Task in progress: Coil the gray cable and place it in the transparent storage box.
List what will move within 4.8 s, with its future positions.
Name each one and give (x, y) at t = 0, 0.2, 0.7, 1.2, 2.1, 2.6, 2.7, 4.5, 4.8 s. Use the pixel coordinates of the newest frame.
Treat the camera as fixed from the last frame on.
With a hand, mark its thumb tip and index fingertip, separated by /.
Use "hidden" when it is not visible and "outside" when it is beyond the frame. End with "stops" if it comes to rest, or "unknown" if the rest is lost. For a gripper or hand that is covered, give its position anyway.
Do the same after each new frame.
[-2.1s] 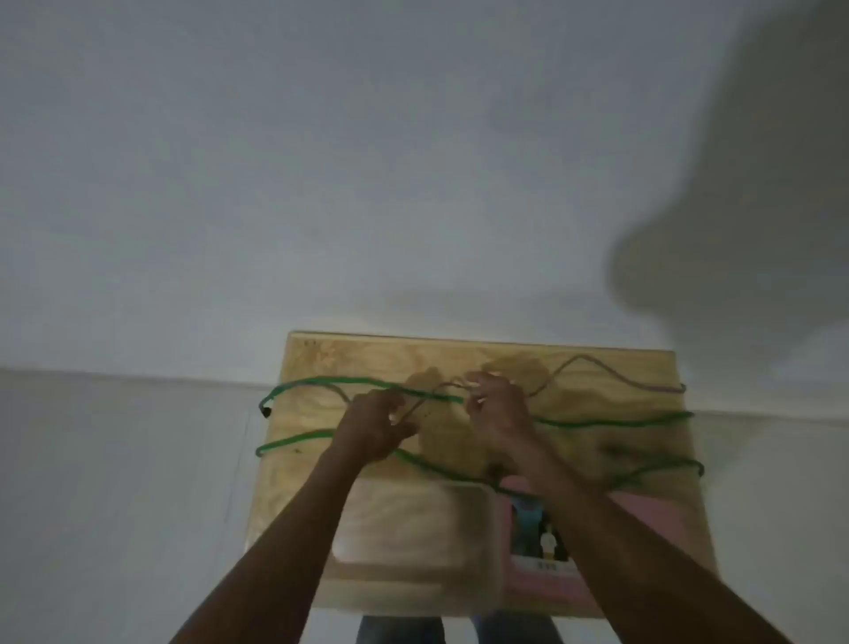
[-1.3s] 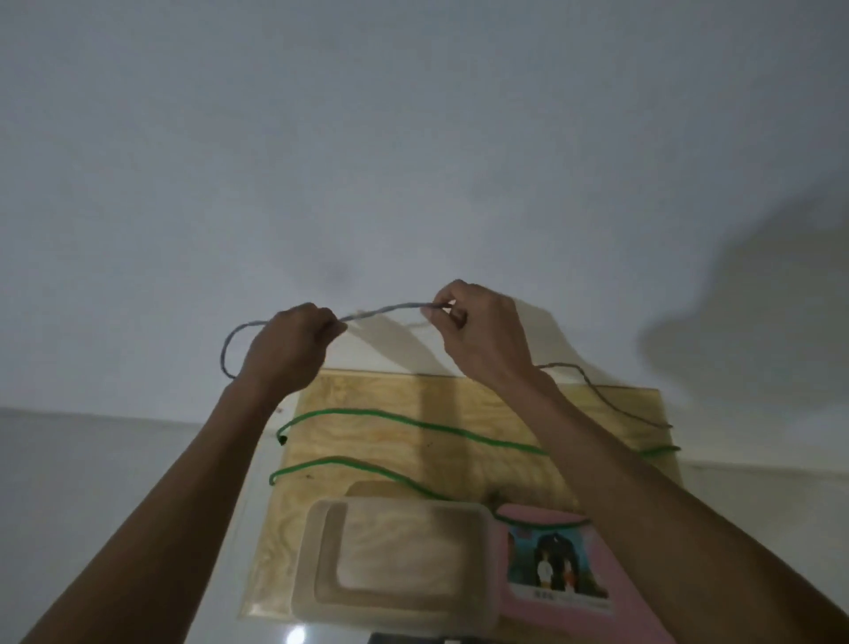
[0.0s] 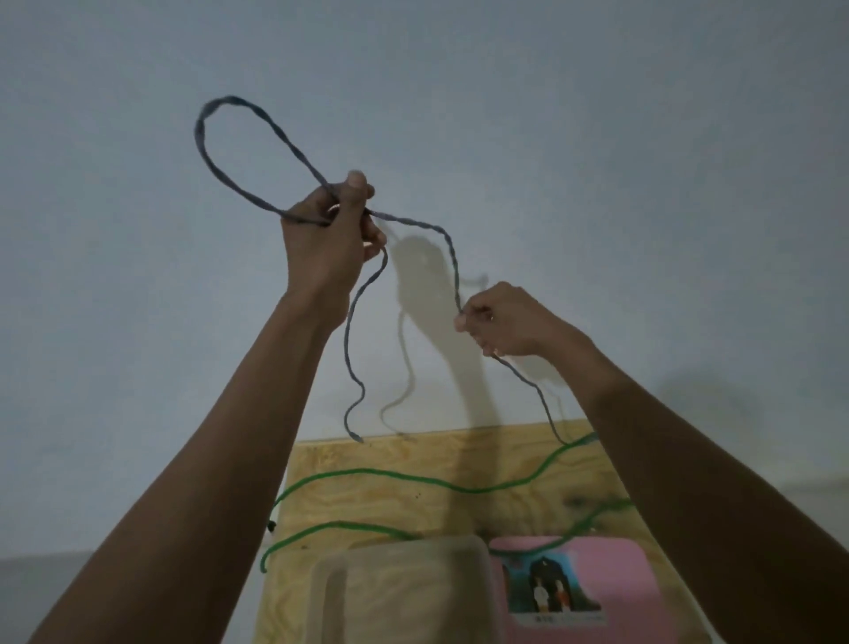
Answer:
gray cable: (318, 177) (416, 240) (420, 182) (395, 182) (422, 279) (386, 269) (372, 270) (429, 402) (416, 408)
left hand: (365, 173)/(377, 202) (425, 246)/(430, 282) (447, 300)/(458, 317) (439, 326)/(433, 347) (462, 365)/(466, 391) (436, 342)/(445, 366) (422, 347)/(418, 362) (413, 259)/(437, 266) (408, 252)/(428, 263)
right hand: (468, 317)/(467, 333) (487, 257)/(478, 265) (477, 313)/(473, 294) (504, 325)/(484, 334) (480, 444)/(480, 411) (450, 404)/(451, 410) (467, 392)/(465, 403) (426, 317)/(409, 305) (422, 323)/(410, 322)

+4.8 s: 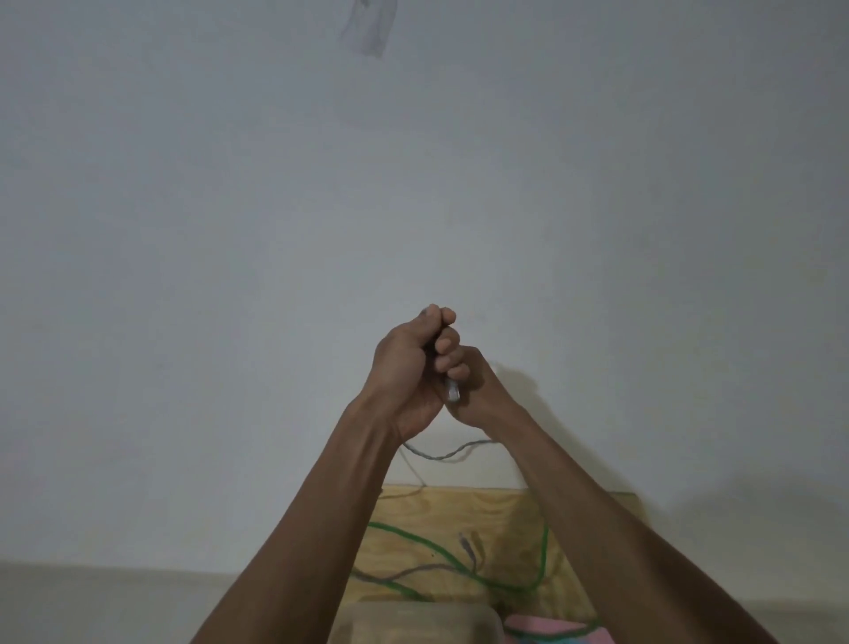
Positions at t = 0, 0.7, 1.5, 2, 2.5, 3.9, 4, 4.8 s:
gray cable: (435, 457) (382, 433) (430, 439) (418, 433) (437, 357) (407, 369) (417, 385) (409, 386)
left hand: (439, 311)/(455, 322) (400, 310)/(416, 318) (414, 324)/(445, 372) (419, 306)/(428, 310) (437, 314)/(457, 348) (410, 316)/(413, 366) (415, 322)/(429, 387) (414, 331)/(419, 394)
right hand: (448, 376)/(436, 374) (416, 400)/(409, 401) (424, 333)/(431, 330) (405, 392)/(400, 402) (440, 328)/(437, 339) (411, 367)/(414, 381) (417, 356)/(426, 359) (421, 364)/(416, 361)

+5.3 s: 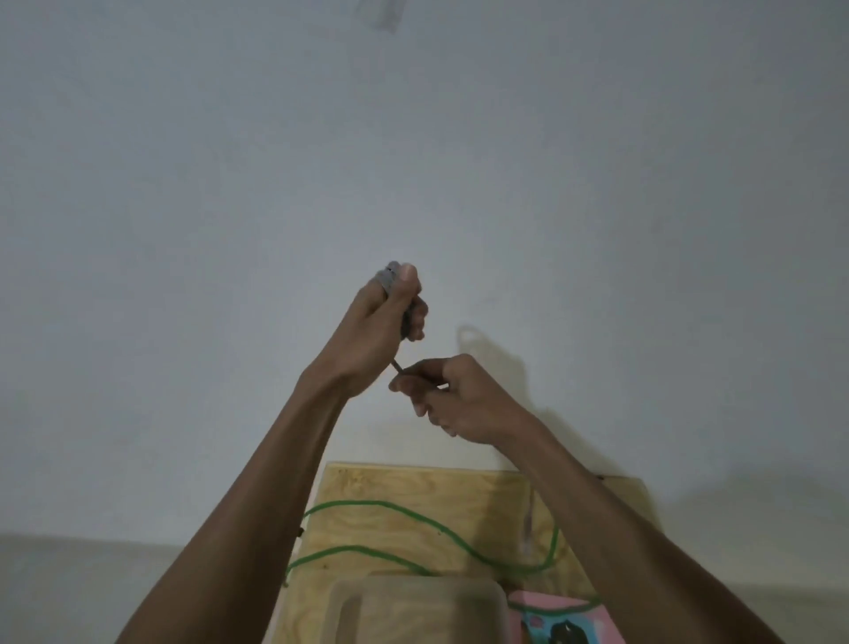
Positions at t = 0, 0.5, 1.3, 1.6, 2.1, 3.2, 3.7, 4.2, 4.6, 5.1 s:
gray cable: (397, 299) (431, 358) (429, 337) (443, 376) (426, 368) (454, 371) (437, 381) (438, 380) (427, 384) (420, 388)
left hand: (406, 262)/(414, 308) (419, 299)/(450, 368) (462, 331)/(434, 388) (430, 334)/(433, 401) (413, 289)/(434, 388) (421, 302)/(456, 357) (393, 305)/(405, 375) (395, 310)/(399, 377) (384, 310)/(399, 347) (394, 310)/(390, 374)
right hand: (401, 381)/(395, 394) (440, 307)/(440, 310) (438, 424)/(438, 432) (433, 391)/(436, 394) (426, 336)/(440, 347) (446, 314)/(457, 326) (443, 326)/(435, 333) (452, 321)/(439, 324) (429, 385)/(412, 368) (428, 373)/(404, 386)

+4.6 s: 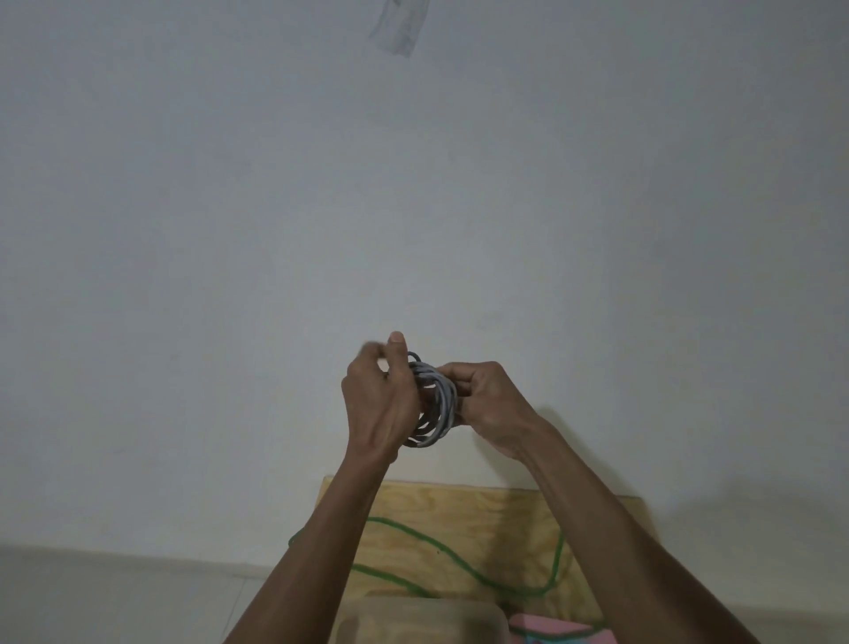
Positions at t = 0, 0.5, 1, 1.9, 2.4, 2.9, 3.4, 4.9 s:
gray cable: (432, 402) (425, 406) (409, 402) (418, 415) (416, 414) (407, 422) (412, 418) (404, 432)
left hand: (391, 327)/(405, 364) (401, 327)/(395, 392) (372, 324)/(380, 392) (384, 331)/(383, 404) (385, 334)/(379, 399) (386, 356)/(376, 412) (393, 358)/(381, 411) (382, 360)/(374, 427)
right hand: (433, 402)/(417, 385) (433, 391)/(409, 404) (413, 390)/(407, 373) (419, 339)/(413, 362) (413, 413)/(415, 423) (407, 422)/(392, 408) (399, 407)/(396, 392) (407, 417)/(399, 402)

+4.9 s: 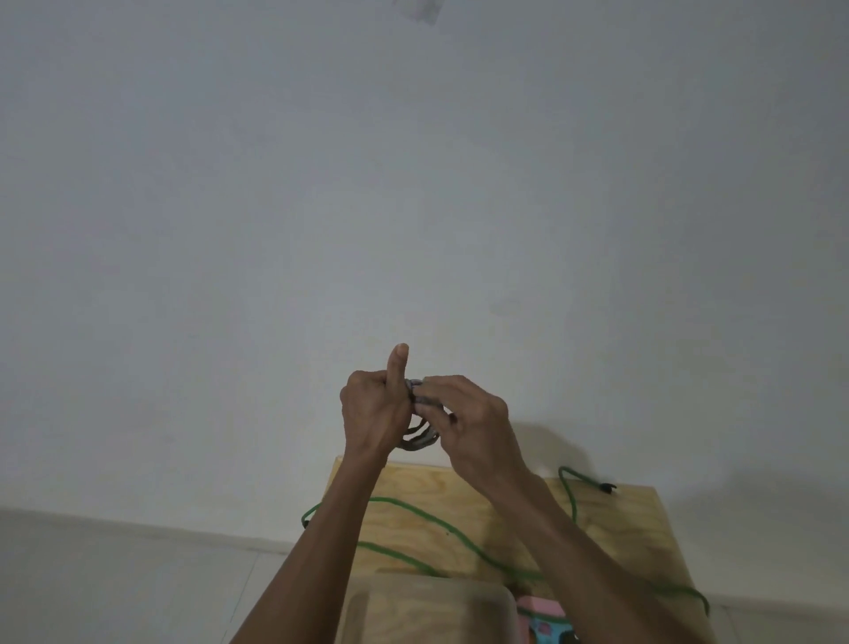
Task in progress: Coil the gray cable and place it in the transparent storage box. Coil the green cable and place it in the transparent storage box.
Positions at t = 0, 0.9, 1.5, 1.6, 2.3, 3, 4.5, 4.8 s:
gray cable: (421, 414) (453, 513) (388, 588) (380, 595) (379, 622) (367, 613) stops
green cable: (468, 542) (468, 542) (468, 542) (468, 542) (468, 542) (468, 542) (491, 491) (480, 468)
left hand: (400, 342)/(391, 408) (443, 458)/(422, 509) (386, 533)/(367, 571) (375, 535)/(361, 579) (349, 596)/(340, 564) (349, 600)/(342, 566) (412, 518)/(419, 510) (428, 503)/(429, 504)
right hand: (424, 399)/(416, 384) (466, 502)/(469, 491) (400, 579)/(405, 569) (394, 590)/(394, 582) (390, 621)/(395, 611) (367, 643)/(387, 605) (484, 549)/(481, 552) (463, 532)/(460, 516)

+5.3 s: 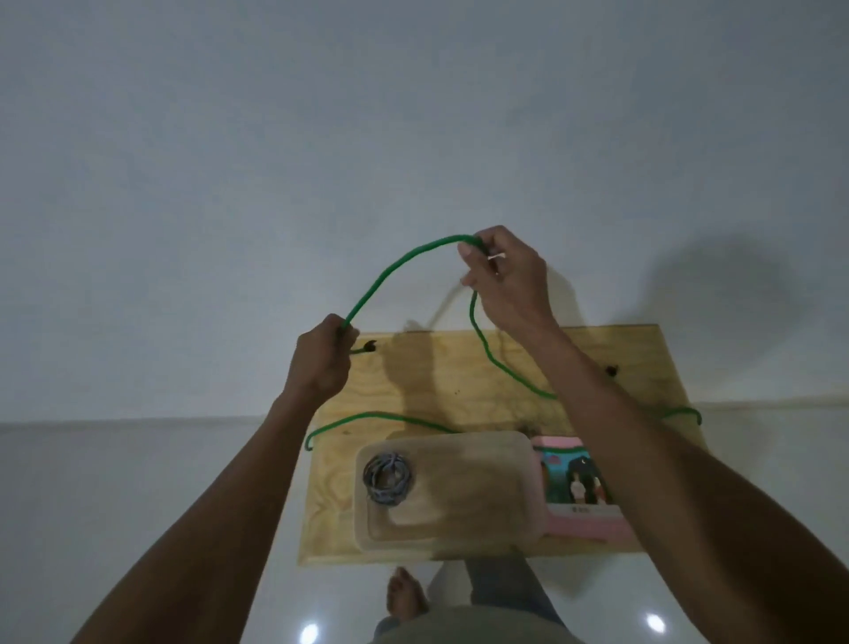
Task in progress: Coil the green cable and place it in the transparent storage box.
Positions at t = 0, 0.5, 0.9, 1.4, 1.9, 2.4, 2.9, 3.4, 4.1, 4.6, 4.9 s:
green cable: (458, 239) (429, 277) (467, 248) (514, 166) (494, 128) (609, 88) (560, 230) (596, 172) (630, 146) (677, 87) (592, 120)
left hand: (348, 330)/(347, 339) (378, 216)/(393, 243) (439, 147)/(469, 170) (541, 151)/(574, 184) (524, 120)/(570, 160) (700, 65)/(730, 94) (545, 100)/(566, 129) (612, 79)/(623, 207) (634, 72)/(609, 183) outside/(771, 39) (646, 6)/(627, 86)
right hand: (464, 245)/(469, 255) (432, 293)/(460, 234) (492, 306)/(480, 303) (573, 243)/(591, 226) (565, 239)/(583, 233) (567, 154)/(544, 174) (541, 237)/(525, 226) (603, 123)/(623, 98) (651, 125)/(642, 105) (615, 165)/(614, 193) (602, 212)/(581, 201)

